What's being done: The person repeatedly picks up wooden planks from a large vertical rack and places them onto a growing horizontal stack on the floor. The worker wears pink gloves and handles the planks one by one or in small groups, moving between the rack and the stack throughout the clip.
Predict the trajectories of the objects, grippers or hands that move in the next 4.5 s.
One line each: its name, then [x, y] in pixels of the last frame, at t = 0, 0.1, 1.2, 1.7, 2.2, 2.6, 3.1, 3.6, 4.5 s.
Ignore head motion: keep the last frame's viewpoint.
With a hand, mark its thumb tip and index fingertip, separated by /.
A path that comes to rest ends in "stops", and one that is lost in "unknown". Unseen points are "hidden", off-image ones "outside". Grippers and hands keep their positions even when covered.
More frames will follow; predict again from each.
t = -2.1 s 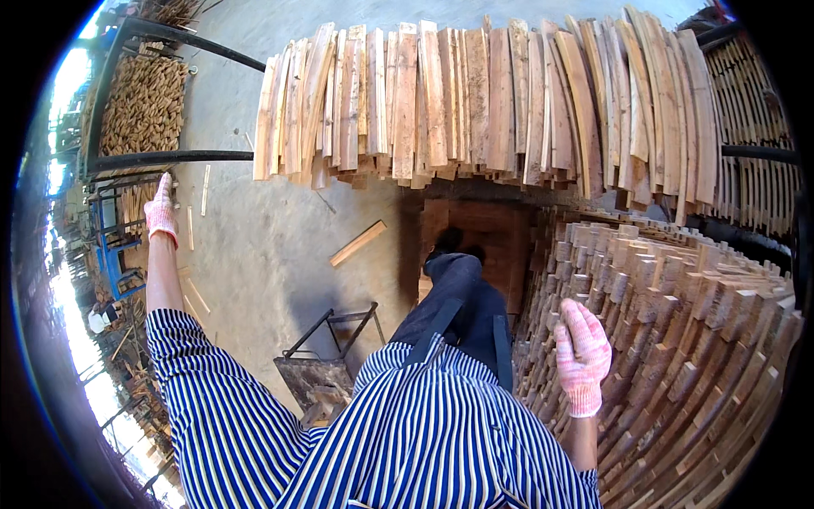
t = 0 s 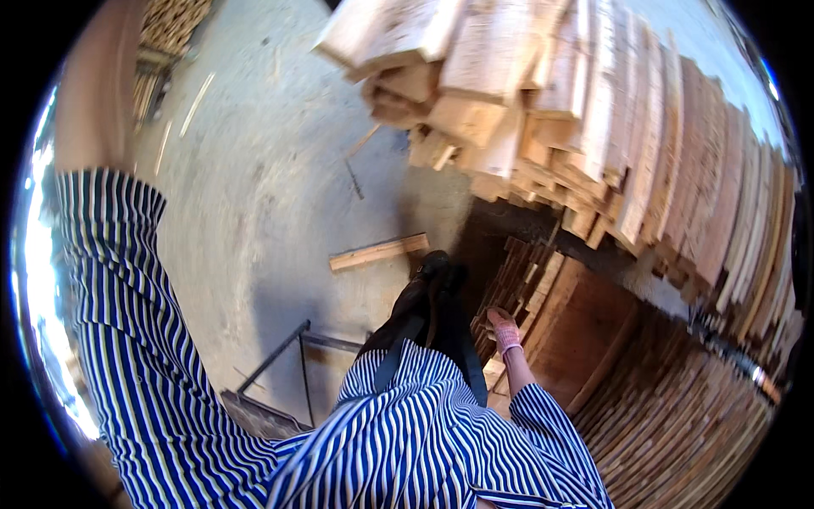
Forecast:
light wooden plank: [379, 252] [379, 252] [375, 249] [387, 266] [472, 140] outside outside outside hidden
bundle of wooden planks: [407, 25] [407, 25] [407, 25] [407, 25] [407, 25] [407, 25] outside [466, 12] [606, 166]
right hand: [488, 310]/[489, 309] [476, 301]/[478, 299] [421, 240]/[414, 233] [418, 293]/[428, 286] [522, 360]/[527, 289] [489, 104]/[527, 82] outside/[535, 13] [609, 82]/[550, 89] [632, 359]/[669, 284]

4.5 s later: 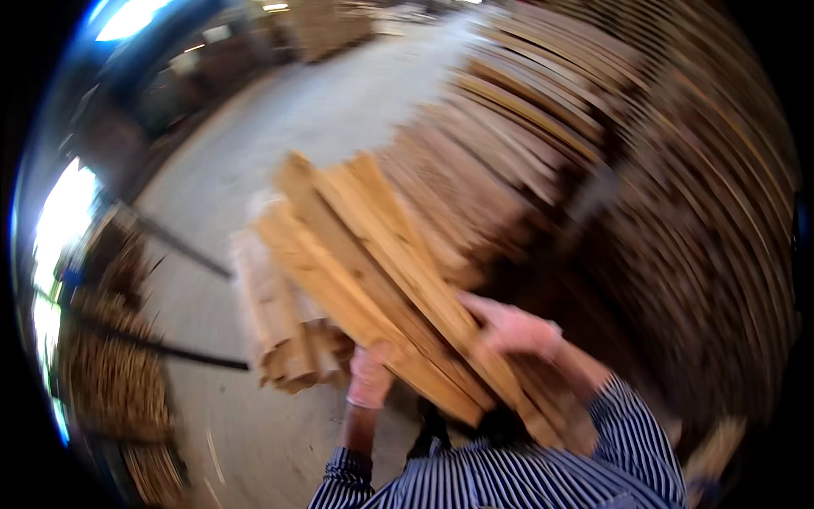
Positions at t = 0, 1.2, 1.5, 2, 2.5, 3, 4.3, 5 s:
bundle of wooden planks: [388, 293] [569, 356] [539, 334] [533, 324] [534, 321] [530, 319] [555, 336] [564, 322]
left hand: [382, 344]/[381, 321] [557, 347]/[560, 334] [547, 334]/[538, 320] [533, 330]/[528, 299] [537, 306]/[537, 287] [535, 305]/[533, 298] [536, 301]/[533, 297] [523, 353]/[509, 333]
right hand: [460, 357]/[450, 294] [570, 390]/[575, 376] [603, 403]/[603, 410] [560, 363]/[586, 372] [564, 348]/[589, 350] [569, 361]/[588, 358] [574, 370]/[591, 369] [537, 287]/[558, 272]

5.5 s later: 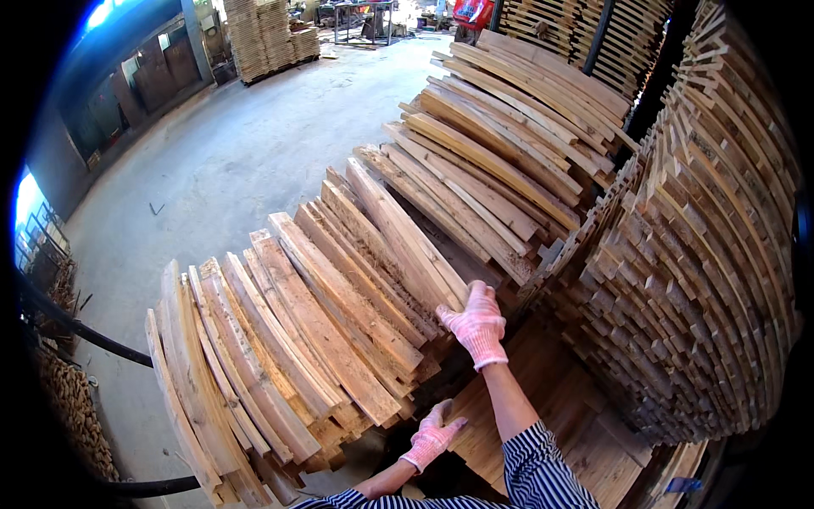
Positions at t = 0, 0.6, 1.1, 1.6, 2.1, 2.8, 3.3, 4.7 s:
small bunch of wooden planks: [407, 239] [488, 363] [522, 438] [527, 436] [531, 437] [568, 447] hidden hidden
bundle of wooden planks: [343, 295] [343, 295] [343, 295] [343, 295] [343, 295] [343, 295] [343, 295] [387, 345]
left hand: [464, 421]/[447, 402] [441, 339]/[487, 333] [532, 415]/[528, 420] [546, 418]/[540, 421] [553, 417]/[549, 423] [536, 464]/[560, 436] [427, 438]/[429, 440] [377, 375]/[396, 365]
right hand: [441, 308]/[474, 285] [526, 461]/[505, 441] [538, 453]/[552, 449] [542, 440]/[556, 434] [560, 445]/[577, 443] [569, 458]/[587, 453] [466, 406]/[481, 384] [433, 415]/[439, 371]

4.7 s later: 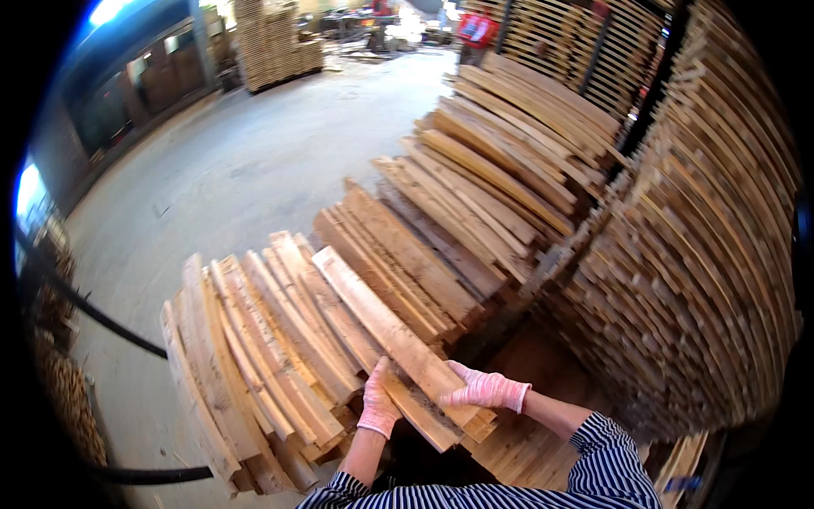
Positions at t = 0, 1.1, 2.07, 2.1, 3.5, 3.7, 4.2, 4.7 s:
bundle of wooden planks: [397, 344] [562, 365] [526, 443] [526, 444] [541, 450] [560, 452] [553, 456] [517, 453]
left hand: [394, 363]/[410, 356] [549, 396]/[555, 379] [538, 443]/[532, 440] [538, 442]/[534, 439] [569, 440]/[563, 443] [576, 448]/[568, 454] [579, 446]/[571, 455] [524, 435]/[528, 441]
right hand: [446, 398]/[448, 362] [543, 413]/[577, 392] [539, 457]/[564, 448] [539, 458]/[565, 448] [586, 461]/[598, 457] [577, 472]/[586, 465] [595, 464]/[607, 461] [564, 421]/[572, 400]

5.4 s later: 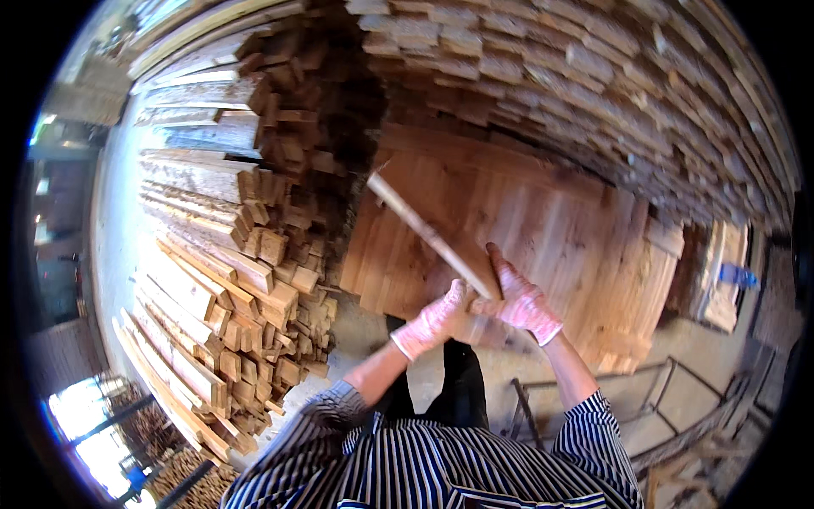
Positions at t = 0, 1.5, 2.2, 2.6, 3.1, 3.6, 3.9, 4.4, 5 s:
bundle of wooden planks: [439, 244] [440, 293] hidden hidden hidden hidden hidden hidden hidden
bundle of rough wooden planks: hidden hidden [186, 312] [186, 312] [184, 314] [189, 312] [195, 301] [193, 295] [209, 300]
left hand: [461, 286]/[478, 288] [368, 326]/[362, 316] [311, 379]/[316, 366] [241, 408]/[232, 395] [247, 366]/[230, 361] [228, 368]/[221, 367] [214, 342]/[218, 326] [216, 341]/[222, 331] [228, 332]/[241, 309]
right hand: [476, 312]/[498, 248] [452, 319]/[449, 286] [204, 343]/[195, 303] [201, 388]/[188, 330] [203, 371]/[173, 316] [199, 374]/[181, 316] [196, 341]/[195, 287] [199, 356]/[195, 307] [209, 356]/[215, 322]

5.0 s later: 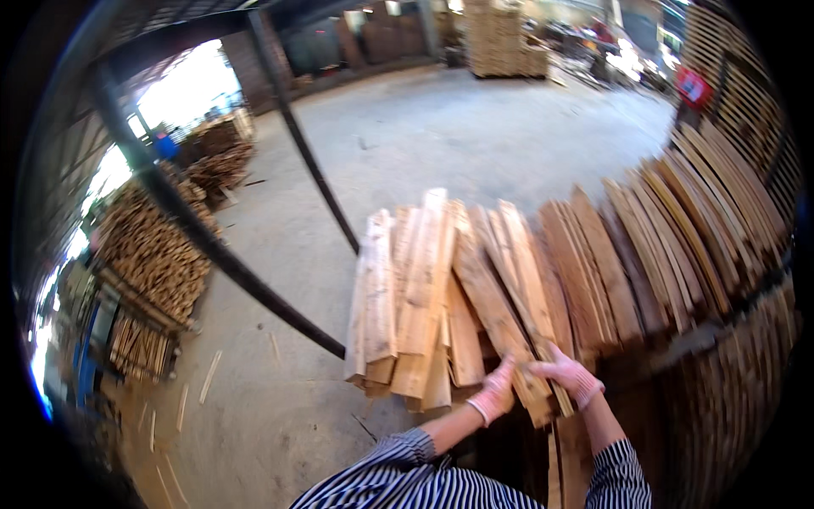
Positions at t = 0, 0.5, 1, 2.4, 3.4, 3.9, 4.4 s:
bundle of rough wooden planks: [506, 316] [549, 399] [625, 420] outside outside outside outside
left hand: [509, 355]/[526, 356] [537, 366]/[546, 366] [612, 456]/[625, 443] outside outside outside outside
right hand: [531, 367]/[533, 350] [570, 469]/[592, 432] [624, 458]/[662, 443] outside outside outside outside

